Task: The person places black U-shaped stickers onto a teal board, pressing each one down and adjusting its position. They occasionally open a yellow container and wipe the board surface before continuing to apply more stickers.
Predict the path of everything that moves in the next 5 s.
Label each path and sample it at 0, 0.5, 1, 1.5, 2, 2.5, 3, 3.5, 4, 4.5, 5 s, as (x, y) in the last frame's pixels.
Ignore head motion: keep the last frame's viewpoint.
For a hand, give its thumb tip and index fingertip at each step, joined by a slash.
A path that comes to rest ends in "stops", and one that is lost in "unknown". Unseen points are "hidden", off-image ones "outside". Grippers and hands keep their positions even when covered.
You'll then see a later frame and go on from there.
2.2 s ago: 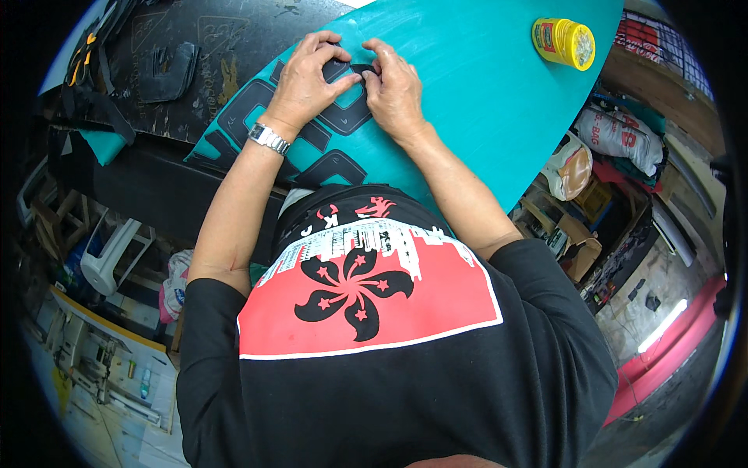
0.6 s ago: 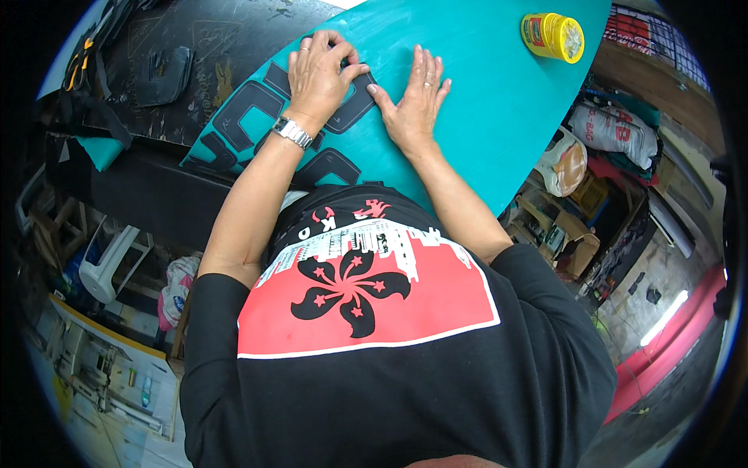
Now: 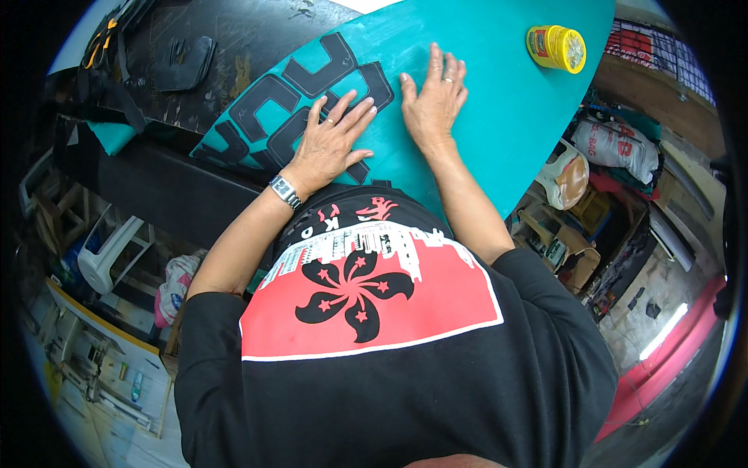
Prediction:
black U-shaped sticker: (378, 90) (368, 101) (358, 112) (356, 113) (350, 115) (363, 110) (369, 102) stops
left hand: (369, 154)/(374, 111) (369, 161)/(372, 117) (345, 87)/(353, 67) (350, 70)/(354, 58) (347, 68)/(355, 53) (343, 78)/(354, 57) (363, 109)/(369, 80) (376, 127)/(382, 89) (382, 162)/(388, 116) (181, 98)/(160, 96) (181, 83)/(164, 76)
right hand: (403, 77)/(433, 45) (326, 61)/(327, 24) (370, 76)/(355, 43) (365, 66)/(356, 33) (364, 63)/(358, 29) (370, 58)/(403, 10) (369, 60)/(405, 15) (410, 19)/outside (310, 43)/outside (186, 83)/(159, 73) (183, 77)/(162, 53)

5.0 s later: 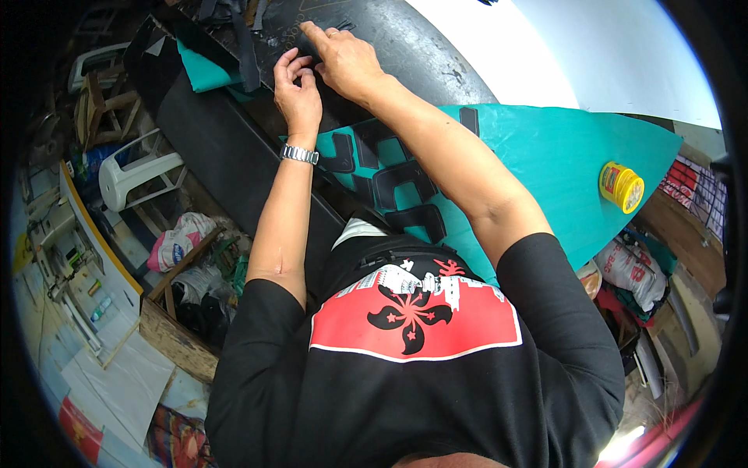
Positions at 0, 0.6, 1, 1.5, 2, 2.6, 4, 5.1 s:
black U-shaped sticker: (309, 48) (393, 85) (460, 127) (467, 220) (467, 218) (465, 215) (464, 218) (464, 228)
left hand: (308, 67)/(294, 50) (343, 59)/(337, 51) (449, 151)/(451, 126) (453, 221)/(449, 202) (449, 215)/(445, 181) (429, 203)/(430, 184) (443, 204)/(431, 208) (428, 210)/(432, 191)
right hand: (315, 63)/(307, 28) (401, 11)/outside (471, 141)/(511, 99) (488, 206)/(510, 170) (490, 201)/(511, 173) (488, 202)/(507, 174) (484, 206)/(501, 176) (479, 232)/(490, 198)

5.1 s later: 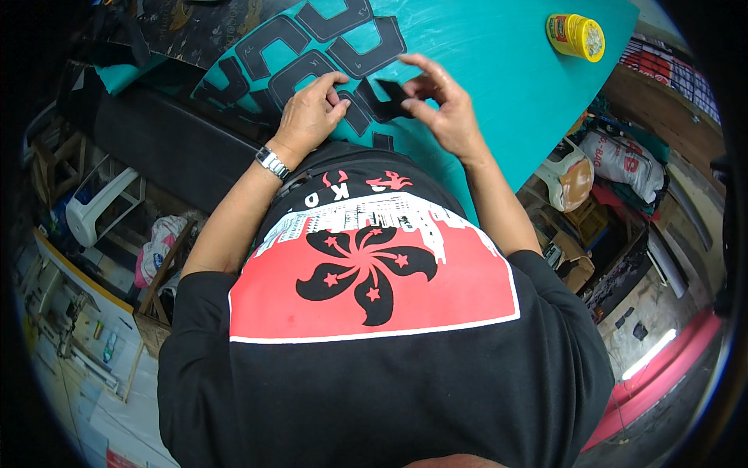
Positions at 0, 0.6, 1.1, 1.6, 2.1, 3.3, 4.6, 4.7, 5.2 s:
black U-shaped sticker: (385, 103) (359, 133) (392, 109) (393, 107) (392, 110) (403, 106) (396, 111) (397, 111) (377, 95)
left hand: (347, 104)/(345, 83) (348, 99)/(349, 78) (364, 102)/(359, 83) (365, 98)/(360, 87) (364, 92)/(361, 84) (372, 107)/(374, 95) (364, 98)/(370, 81) (361, 94)/(368, 74) (270, 10)/outside
right hand: (407, 104)/(402, 58) (403, 113)/(400, 60) (415, 92)/(423, 52) (415, 90)/(423, 51) (411, 98)/(419, 51) (423, 97)/(429, 60) (413, 86)/(432, 53) (418, 81)/(442, 46) (353, 81)/(369, 34)

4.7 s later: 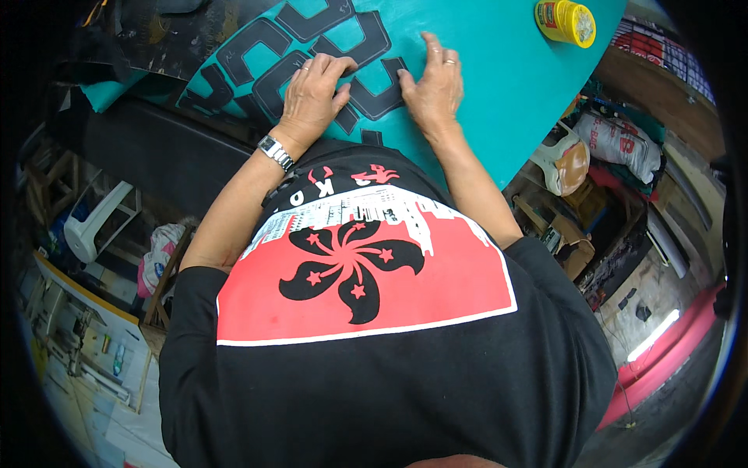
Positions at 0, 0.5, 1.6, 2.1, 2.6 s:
black U-shaped sticker: (381, 102) (359, 88) stops
left hand: (345, 87)/(351, 67) (247, 12)/(245, 2) (232, 24)/(220, 12) (181, 14)/(157, 15) (202, 0)/outside
right hand: (403, 69)/(425, 33) (337, 74)/(349, 26) (265, 4)/outside (191, 2)/outside outside

